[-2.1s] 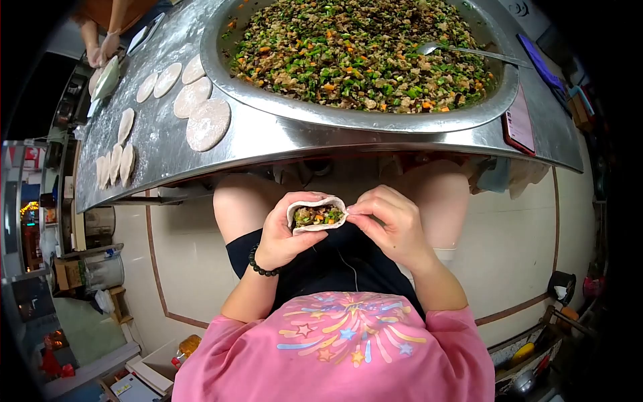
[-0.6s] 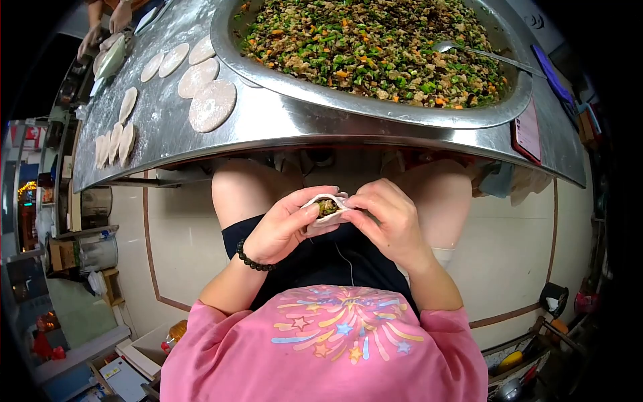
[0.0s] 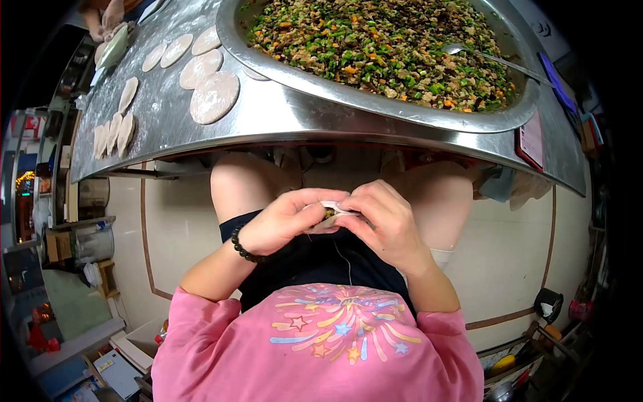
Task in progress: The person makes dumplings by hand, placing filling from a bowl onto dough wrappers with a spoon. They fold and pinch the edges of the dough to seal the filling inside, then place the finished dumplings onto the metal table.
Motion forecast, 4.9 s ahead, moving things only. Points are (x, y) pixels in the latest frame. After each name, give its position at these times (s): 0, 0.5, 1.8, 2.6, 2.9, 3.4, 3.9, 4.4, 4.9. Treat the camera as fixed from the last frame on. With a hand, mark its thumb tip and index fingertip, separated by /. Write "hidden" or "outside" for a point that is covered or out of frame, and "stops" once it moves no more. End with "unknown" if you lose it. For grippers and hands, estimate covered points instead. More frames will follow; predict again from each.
filled crescent dumpling: (328, 215) (321, 212) (331, 212) (332, 204) (302, 181) (308, 178) (315, 186) (321, 195) (329, 205)
left hand: (326, 206)/(344, 195) (339, 234)/(344, 201) (345, 233)/(349, 200) (335, 213)/(349, 196) (270, 170)/(306, 154) (273, 165)/(312, 153) (288, 170)/(328, 165) (303, 182)/(332, 179) (321, 198)/(340, 191)
right hand: (344, 218)/(353, 205) (340, 217)/(348, 201) (340, 223)/(347, 210) (355, 199)/(359, 184) (316, 227)/(324, 221) (322, 207)/(337, 207) (331, 206)/(349, 206) (332, 211)/(354, 207) (338, 208)/(356, 206)

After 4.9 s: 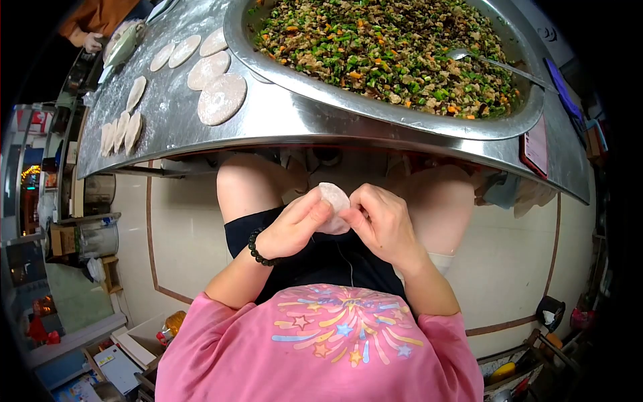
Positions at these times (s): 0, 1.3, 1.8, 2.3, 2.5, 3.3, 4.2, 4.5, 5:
filled crescent dumpling: (333, 208) (109, 94) (120, 102) stops
round dough wrapper: (214, 42) (214, 42) (214, 42) (213, 41) (197, 29) (348, 203) (357, 203) stops
left hand: (325, 201)/(344, 195) (119, 86)/(116, 97) (182, 47)/(179, 46) (217, 33)/(210, 32) (184, 24)/(192, 26) (338, 182)/(340, 186) (344, 192)/(348, 194) (343, 188)/(345, 195) (346, 194)/(349, 197)
right hand: (341, 212)/(360, 210) (335, 200)/(334, 195) (324, 215)/(327, 208) (340, 219)/(345, 212) (339, 223)/(343, 214) (355, 185)/(362, 178) (360, 185)/(359, 182) (363, 184)/(361, 182) (357, 191)/(356, 188)

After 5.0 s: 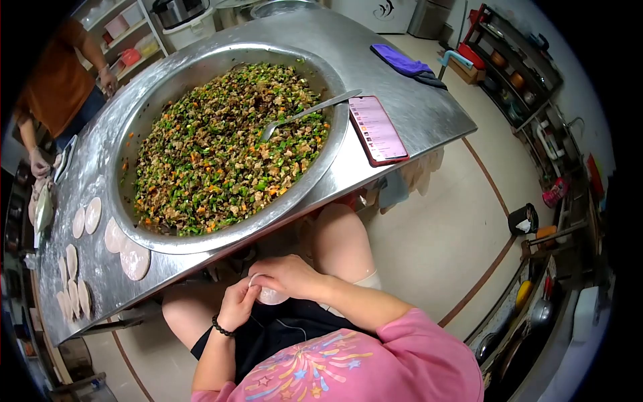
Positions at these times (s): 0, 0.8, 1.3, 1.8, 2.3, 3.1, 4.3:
round dough wrapper: (269, 289) (268, 288) (266, 286) (264, 286) (265, 289) (263, 288) (242, 304)
left hand: (257, 284)/(262, 284) (254, 279)/(256, 282) (254, 280)/(258, 282) (251, 281)/(253, 281) (259, 284)/(260, 282) (255, 280)/(260, 273) (223, 289)/(244, 270)
right hand: (258, 280)/(258, 278) (258, 277)/(255, 271) (258, 278)/(252, 270) (257, 277)/(250, 267) (259, 275)/(253, 266) (253, 274)/(253, 266) (325, 247)/(324, 239)

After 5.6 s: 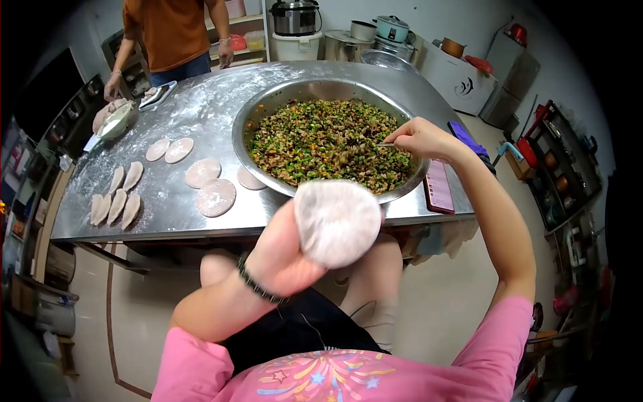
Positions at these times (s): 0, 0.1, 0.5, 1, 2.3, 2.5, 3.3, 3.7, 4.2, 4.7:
round dough wrapper: (338, 222) (344, 188) (338, 146) (313, 132) (317, 140) (314, 137) (306, 268) (303, 267) (295, 252) (294, 254)
metal spoon: (381, 146) (382, 142) (367, 122) (399, 128) (355, 128) (357, 125) (395, 155) stops
left hand: (316, 186)/(359, 189) (325, 156)/(358, 155) (323, 120)/(345, 111) (304, 115)/(322, 106) (302, 122)/(322, 115) (300, 119)/(320, 110) (294, 242)/(320, 249) (309, 286)/(308, 258) (296, 269)/(294, 243) (297, 270)/(297, 246)
right hand: (398, 144)/(387, 146) (395, 140)/(384, 142) (394, 131)/(378, 124) (417, 133)/(405, 126) (383, 144)/(366, 131) (388, 141)/(372, 124) (310, 284)/(314, 271) (300, 286)/(301, 253) (314, 260)/(315, 244) (314, 257)/(317, 246)

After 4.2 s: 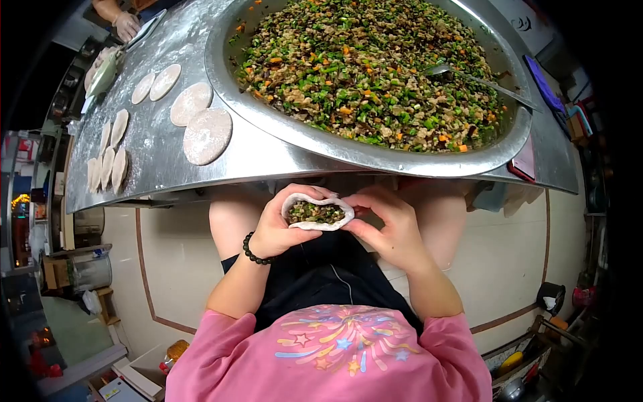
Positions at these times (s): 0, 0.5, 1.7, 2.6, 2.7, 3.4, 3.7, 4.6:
round dough wrapper: (318, 212) (317, 213) (322, 215) (322, 217) (322, 219) (324, 210) (320, 213) (329, 221)
left hand: (320, 235)/(318, 197) (320, 235)/(322, 200) (322, 211)/(337, 201) (323, 215)/(340, 200) (325, 217)/(344, 202) (341, 234)/(343, 200) (341, 234)/(344, 205) (344, 238)/(347, 212)
right hand: (345, 226)/(347, 203) (346, 221)/(351, 205) (340, 229)/(347, 209) (344, 221)/(348, 211) (344, 223)/(346, 211) (344, 215)/(348, 204) (346, 219)/(348, 209) (343, 226)/(343, 217)

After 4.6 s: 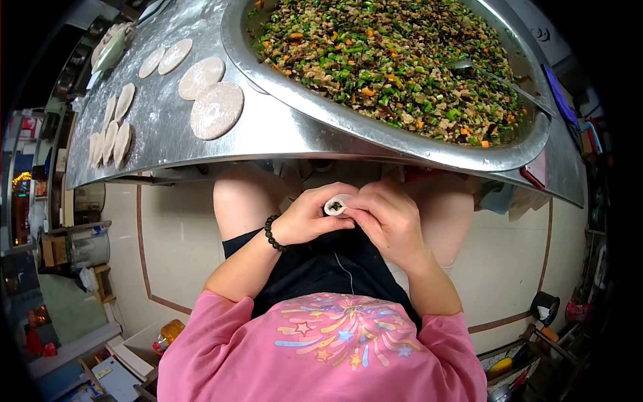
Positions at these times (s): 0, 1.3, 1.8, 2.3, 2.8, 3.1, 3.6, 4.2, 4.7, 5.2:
round dough wrapper: (339, 206) (334, 211) (299, 186) (314, 197) (337, 206) (340, 206) (348, 210) (360, 222) (361, 242) (141, 100)
left hand: (352, 226)/(357, 199) (335, 225)/(351, 199) (262, 174)/(305, 160) (265, 184)/(318, 169) (295, 190)/(345, 180) (306, 195)/(350, 184) (334, 207)/(355, 188) (354, 218)/(363, 210) (365, 248)/(359, 232) (137, 80)/(140, 90)
right hand: (353, 213)/(354, 203) (371, 196)/(377, 192) (308, 235)/(326, 227) (332, 231)/(353, 229) (347, 239)/(371, 228) (350, 236)/(376, 227) (358, 229)/(385, 226) (374, 216)/(388, 219) (363, 233)/(373, 215) (345, 223)/(348, 212)

